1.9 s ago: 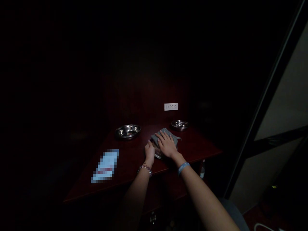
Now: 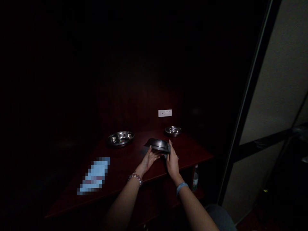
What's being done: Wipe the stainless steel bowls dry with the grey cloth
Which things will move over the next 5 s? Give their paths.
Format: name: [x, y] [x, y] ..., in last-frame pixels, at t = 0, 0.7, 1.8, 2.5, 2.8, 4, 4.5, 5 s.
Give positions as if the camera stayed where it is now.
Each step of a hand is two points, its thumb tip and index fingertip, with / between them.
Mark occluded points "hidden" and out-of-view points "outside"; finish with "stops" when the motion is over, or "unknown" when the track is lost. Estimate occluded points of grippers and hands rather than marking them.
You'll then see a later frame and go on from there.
grey cloth: [168, 151] [169, 154] [172, 150] [175, 151] hidden [171, 146] [172, 147] [170, 150]
left hand: [152, 145]/[161, 148] [151, 145]/[151, 144] unknown
right hand: [169, 153]/[170, 141] [170, 148]/[169, 147] [171, 147]/[171, 143] [174, 148]/[172, 148] unknown

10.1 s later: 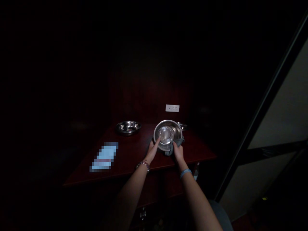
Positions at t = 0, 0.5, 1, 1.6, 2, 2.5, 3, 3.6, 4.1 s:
left hand: [161, 138]/[161, 137] [167, 147]/[167, 143] [161, 138]/[159, 135] [160, 142]/[158, 136] [165, 142]/[163, 138] [162, 144]/[163, 140] [157, 136]/[158, 137] [165, 142]/[164, 139] [166, 145]/[166, 142]

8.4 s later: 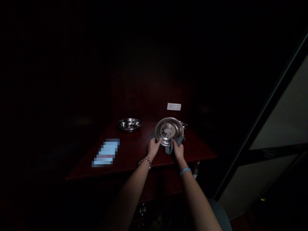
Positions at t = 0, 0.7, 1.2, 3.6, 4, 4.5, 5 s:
left hand: [162, 139]/[161, 140] [153, 135]/[155, 136] [155, 139]/[156, 137] [160, 135]/[160, 132] [166, 142]/[166, 137] [158, 136]/[159, 135] [161, 137]/[161, 134]

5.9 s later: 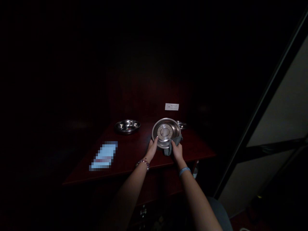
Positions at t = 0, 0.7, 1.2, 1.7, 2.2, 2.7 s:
grey cloth: [173, 143] [173, 143] [178, 140] [179, 140] [181, 141] [175, 139]
right hand: [172, 141]/[171, 141] [171, 141]/[170, 142] [179, 137]/[177, 135] [182, 138]/[178, 135] [187, 142]/[182, 138] [175, 139]/[171, 136]

